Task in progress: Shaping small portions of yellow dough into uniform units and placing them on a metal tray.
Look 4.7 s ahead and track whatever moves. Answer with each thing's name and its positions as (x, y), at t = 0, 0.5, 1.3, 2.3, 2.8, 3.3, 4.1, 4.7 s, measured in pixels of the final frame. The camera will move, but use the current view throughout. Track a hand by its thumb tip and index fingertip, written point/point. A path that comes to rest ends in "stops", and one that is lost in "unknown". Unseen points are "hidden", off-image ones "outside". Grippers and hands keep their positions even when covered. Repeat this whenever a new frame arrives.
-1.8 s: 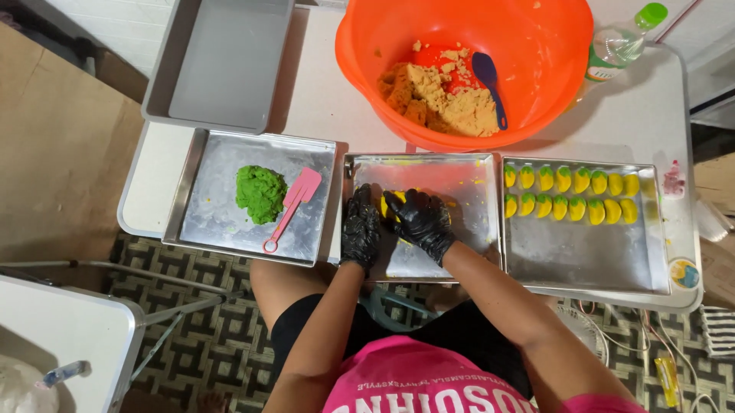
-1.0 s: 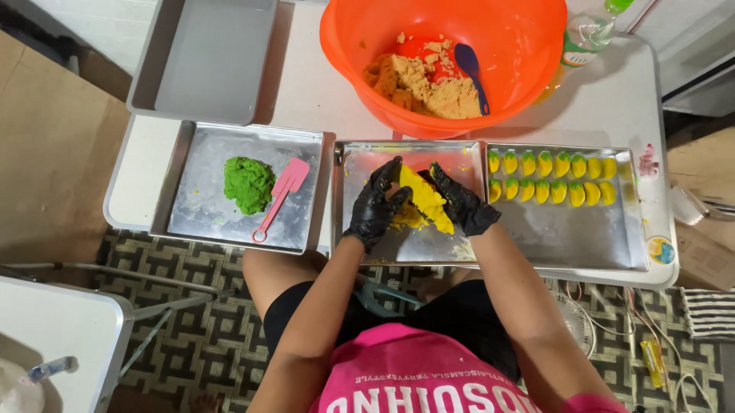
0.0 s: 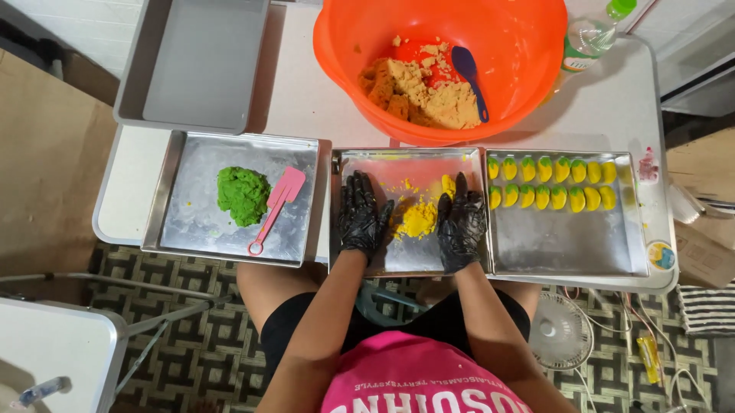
large lump of yellow dough: (449, 190) (400, 200) (413, 219) (400, 188) (436, 164) (380, 175) (387, 217) (361, 173)
left hand: (391, 203)/(364, 176) (400, 212)/(377, 177) (388, 207)/(374, 181) (393, 211)/(386, 182) (396, 236)/(368, 190) (370, 219)/(340, 191) (362, 225)/(343, 201) (386, 204)/(337, 186)
right hand: (444, 193)/(463, 174) (400, 192)/(394, 165) (414, 219)/(414, 190) (394, 183)/(399, 178) (418, 161)/(437, 146) (373, 175)/(379, 158) (368, 219)/(379, 216) (351, 177)/(357, 168)

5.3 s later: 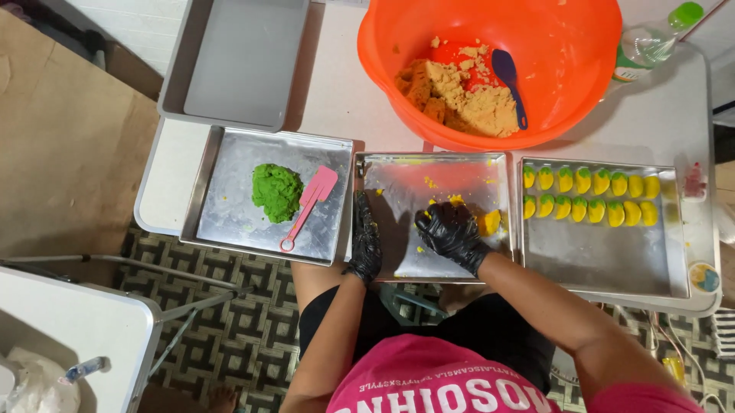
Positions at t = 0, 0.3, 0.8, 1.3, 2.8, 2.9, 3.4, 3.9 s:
large lump of yellow dough: (434, 215) (430, 200) (443, 211) (414, 217) (361, 211) stops
small piece of yellow dough: (490, 223) (490, 223) hidden hidden (430, 214) (439, 221) stops
left hand: (410, 212)/(377, 189) (407, 215)/(381, 188) (426, 216)/(413, 191) (394, 187)/(418, 186) (334, 191)/(366, 184) stops
right hand: (413, 220)/(428, 218) (428, 191)/(435, 193) (447, 185)/(434, 195) (457, 196)/(455, 179) (416, 217)/(409, 188) (427, 213)/(416, 190) (407, 229)/(393, 219) (439, 224)/(447, 188)

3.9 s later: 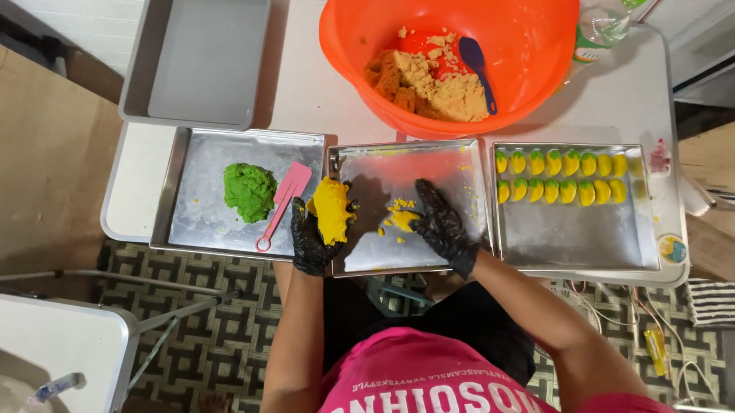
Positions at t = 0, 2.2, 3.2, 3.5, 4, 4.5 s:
small piece of yellow dough: (404, 219) hidden hidden (400, 196) (428, 193) hidden
left hand: (299, 196)/(325, 188) (318, 198)/(341, 190) (310, 192)/(333, 184) (311, 192)/(335, 185) (311, 189)/(337, 183) (307, 194)/(334, 186)
right hand: (409, 221)/(414, 184) (392, 230)/(378, 225) (393, 227)/(380, 223) (410, 192)/(401, 178) (422, 197)/(425, 178) (432, 200)/(416, 186)

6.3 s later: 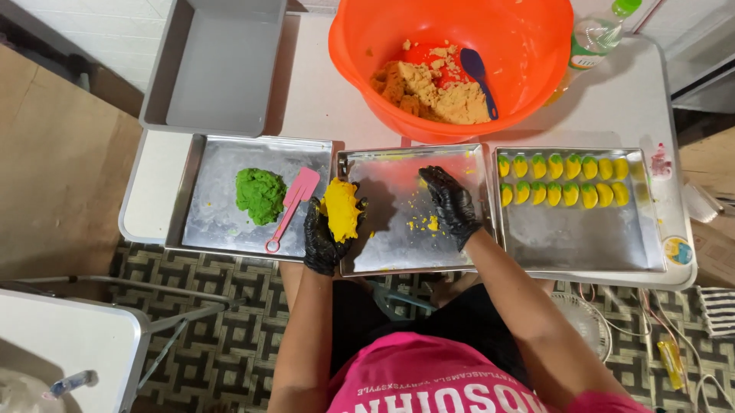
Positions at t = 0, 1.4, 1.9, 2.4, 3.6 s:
small piece of yellow dough: hidden (422, 215) (431, 194) (438, 174) (419, 202)
right hand: (430, 188)/(421, 173) (424, 215)/(419, 203) (366, 253)/(357, 239) (430, 172)/(428, 161) (428, 201)/(423, 190)

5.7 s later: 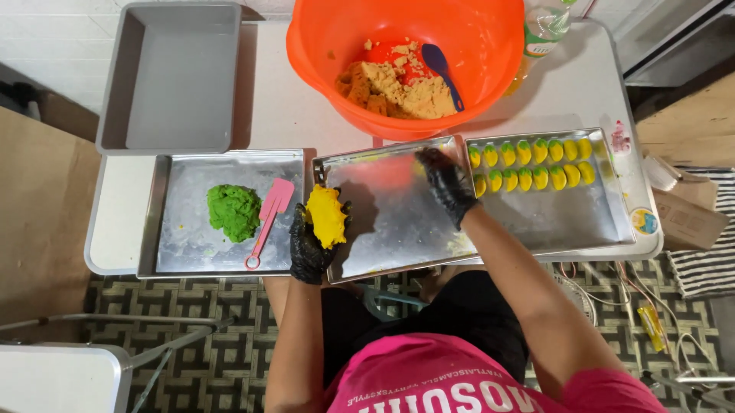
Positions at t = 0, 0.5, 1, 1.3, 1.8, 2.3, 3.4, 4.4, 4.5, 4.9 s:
large lump of yellow dough: (325, 216) (396, 194) (405, 206) (407, 200) (403, 203) (408, 205) (409, 203) (411, 207) (417, 208) (393, 209)
left hand: (302, 200)/(323, 192) (390, 207)/(385, 172) (399, 211)/(408, 173) (408, 201)/(411, 168) (411, 218)/(404, 174) (417, 223)/(410, 180) (379, 177)/(398, 206) (385, 185)/(398, 209) (393, 180)/(411, 196) (406, 179)/(423, 180)
right hand: (434, 178)/(413, 164) (443, 162)/(445, 139) (432, 150)/(443, 149) (442, 182)/(441, 163) (448, 222)/(440, 214) (437, 216)/(434, 208) (439, 232)/(436, 219) (447, 219)/(444, 205) (444, 208)/(440, 189) (404, 200)/(404, 174)

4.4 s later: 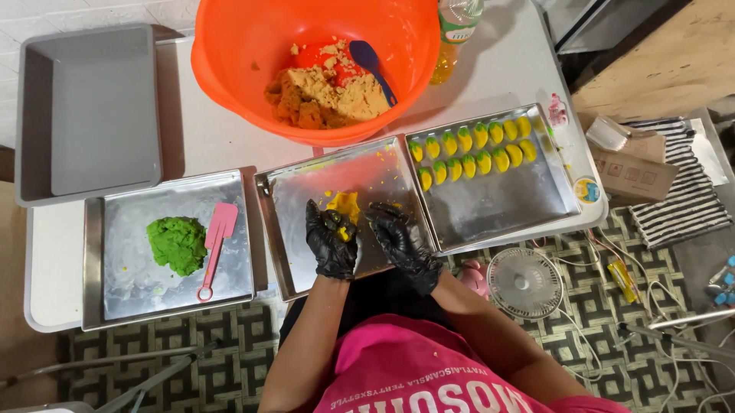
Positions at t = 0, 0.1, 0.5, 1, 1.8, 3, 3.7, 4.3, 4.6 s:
large lump of yellow dough: (343, 213) (345, 215) (322, 220) (341, 210) (336, 217) (333, 202) (326, 217) (332, 218) (330, 210)
left hand: (312, 196)/(328, 219) (318, 190)/(338, 204) (328, 189)/(348, 186) (315, 199)/(325, 198) (294, 198)/(312, 199) (300, 206)/(319, 189) (296, 209)/(331, 200) (299, 214)/(305, 198) (305, 215)/(296, 196)
right hand: (375, 222)/(369, 209) (368, 213)/(361, 194) (332, 209)/(327, 183) (349, 204)/(348, 179) (351, 200)/(343, 192) (336, 222)/(324, 199) (340, 214)/(328, 199) (353, 217)/(344, 199) (351, 249)/(344, 224)

